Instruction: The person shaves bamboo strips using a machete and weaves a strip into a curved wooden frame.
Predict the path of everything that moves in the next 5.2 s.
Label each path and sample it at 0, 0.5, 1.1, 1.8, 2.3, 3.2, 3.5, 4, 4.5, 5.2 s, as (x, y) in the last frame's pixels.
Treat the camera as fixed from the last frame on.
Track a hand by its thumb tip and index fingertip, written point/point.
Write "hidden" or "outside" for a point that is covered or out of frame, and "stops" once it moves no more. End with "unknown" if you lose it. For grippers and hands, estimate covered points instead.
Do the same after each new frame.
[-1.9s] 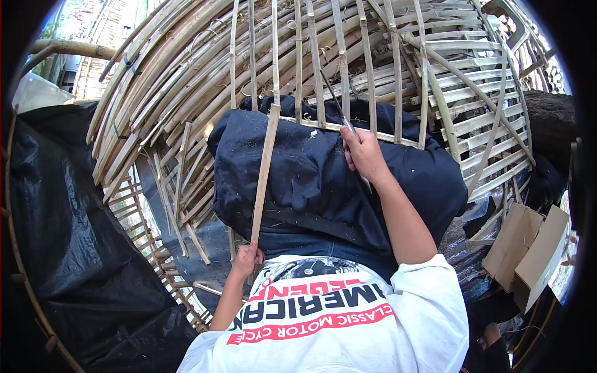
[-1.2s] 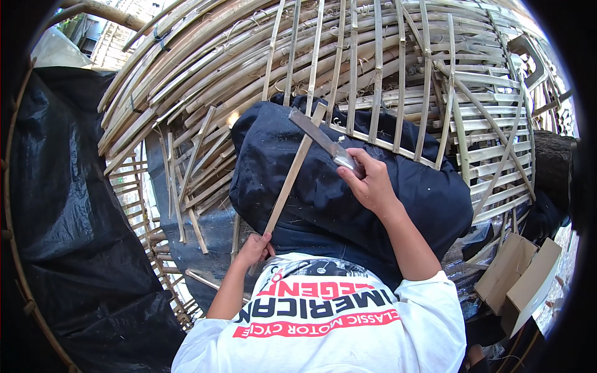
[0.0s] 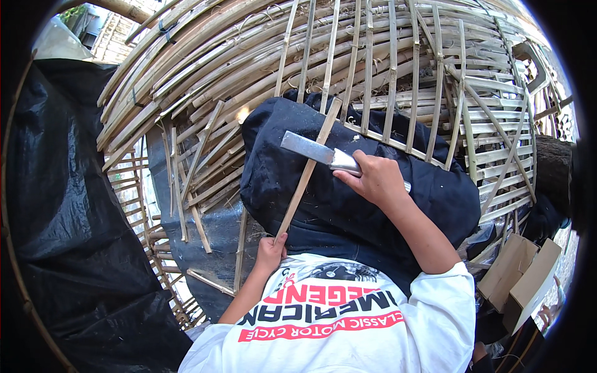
machete with metal handle: (332, 158) (363, 112) (331, 149) (326, 146) (318, 160) (358, 124) (366, 126) (341, 157) (363, 139) (352, 169)
flat bamboo strip: (309, 169) (307, 168) (301, 171) (288, 166) (290, 168) (303, 165) (306, 166) (305, 165) (308, 175) (315, 168)
right hand: (339, 171)/(363, 165) (364, 127)/(388, 132) (337, 164)/(361, 156) (332, 161)/(353, 150) (326, 176)/(347, 163) (364, 145)/(360, 140) (374, 144)/(372, 137) (352, 165)/(356, 170) (369, 156)/(373, 161) (364, 178)/(370, 180)

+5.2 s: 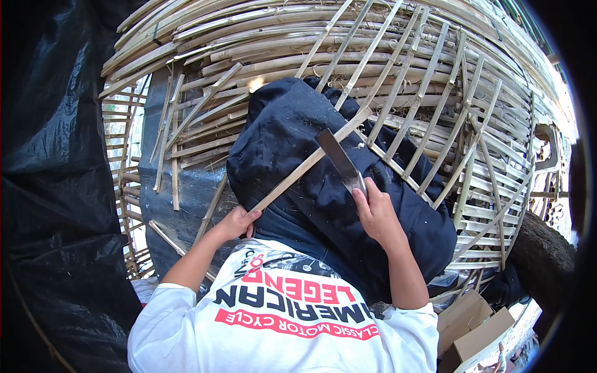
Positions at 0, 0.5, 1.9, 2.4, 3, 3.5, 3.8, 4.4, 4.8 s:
machete with metal handle: (349, 175) (338, 175) (363, 153) (352, 163) (360, 154) (340, 170) stops
right hand: (358, 188)/(361, 192) (345, 189)/(351, 189) (363, 169)/(367, 174) (356, 178)/(364, 179) (362, 170)/(370, 174) (347, 182)/(356, 186) (347, 187)/(356, 191) (336, 190)/(344, 192) (337, 190)/(347, 194)

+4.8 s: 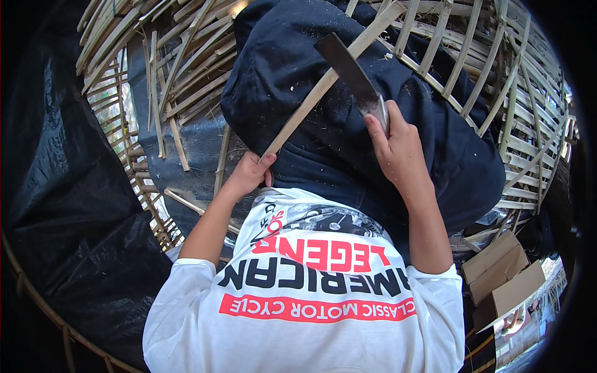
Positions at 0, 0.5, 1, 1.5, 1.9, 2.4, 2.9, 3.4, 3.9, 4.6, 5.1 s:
machete with metal handle: (365, 93) (364, 97) (360, 101) (362, 102) (368, 95) (364, 99) (364, 105) (359, 104) (357, 104) (367, 95) (366, 93)
flat bamboo strip: (328, 79) (324, 78) (321, 77) (321, 78) (316, 79) (313, 79) (310, 81) (308, 82) (311, 80) (307, 80) (310, 74)

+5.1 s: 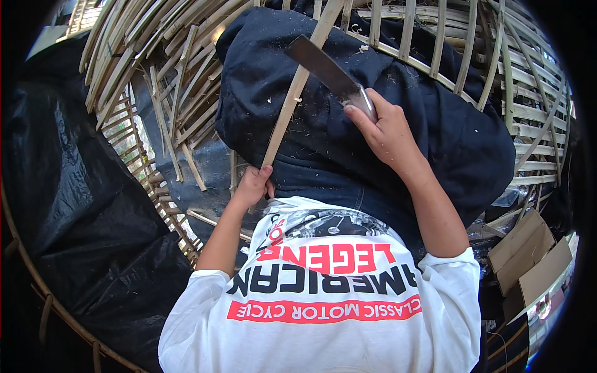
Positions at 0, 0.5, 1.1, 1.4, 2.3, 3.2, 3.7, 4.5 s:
machete with metal handle: (347, 90) (322, 118) (322, 124) (345, 95) (314, 134) (318, 138) (327, 132) (405, 74)
left hand: (270, 163)/(268, 193) (268, 166)/(265, 192) (284, 182)/(275, 174) (285, 178)/(275, 174) (284, 178)/(275, 173) (282, 177)/(273, 169) (277, 186)/(269, 191) (198, 38)/(206, 47)
right hand: (346, 111)/(358, 108) (335, 136)/(351, 129) (334, 144)/(349, 133) (349, 118)/(361, 114) (326, 149)/(343, 138) (330, 152)/(345, 140) (340, 152)/(352, 140) (391, 92)/(388, 95)

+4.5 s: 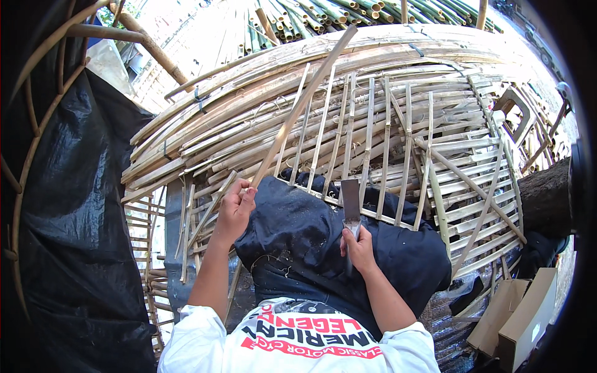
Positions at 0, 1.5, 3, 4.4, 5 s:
machete with metal handle: (352, 218) (397, 214) (385, 170) (299, 224) (322, 185)
flat bamboo strip: (298, 107) (291, 233) (311, 201) (305, 186) (304, 186)
left hand: (253, 188)/(253, 193) (332, 228)/(335, 224) (258, 256)/(249, 261) (268, 256)/(258, 259) (268, 255)/(258, 258)
right hand: (342, 230)/(342, 233) (374, 215)/(379, 216) (375, 187)/(382, 182) (315, 229)/(316, 220) (332, 196)/(334, 189)

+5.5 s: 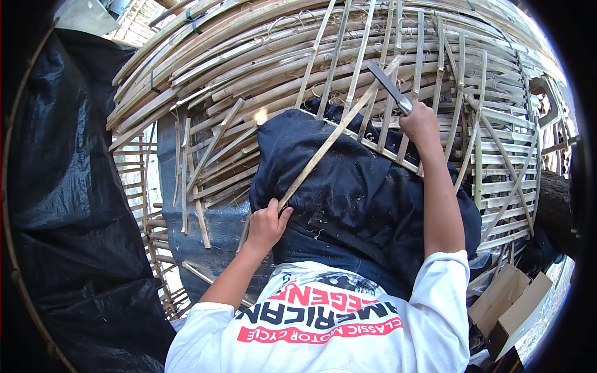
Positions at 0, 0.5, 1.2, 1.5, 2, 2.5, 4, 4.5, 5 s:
machete with metal handle: (399, 99) (395, 114) (375, 151) (369, 153) (378, 143) (354, 156) (347, 173) (324, 195) (339, 186)
flat bamboo strip: (340, 129) (348, 127) (348, 139) (346, 140) (346, 132) (344, 129) (349, 167) (322, 194) (321, 151)
left hand: (291, 208)/(276, 210) (290, 210)/(275, 210) (291, 211)/(274, 211) (290, 211)/(273, 211) (291, 209)/(275, 210) (291, 210)/(274, 210) (269, 236)/(259, 243) (254, 268)/(244, 273) (240, 233)/(224, 242)
right hand: (403, 116)/(407, 112) (388, 121)/(392, 127) (376, 155)/(377, 162) (369, 159)/(367, 162) (372, 150)/(370, 159) (357, 161)/(360, 172) (337, 198)/(345, 179) (321, 224)/(324, 206) (337, 209)/(340, 198)

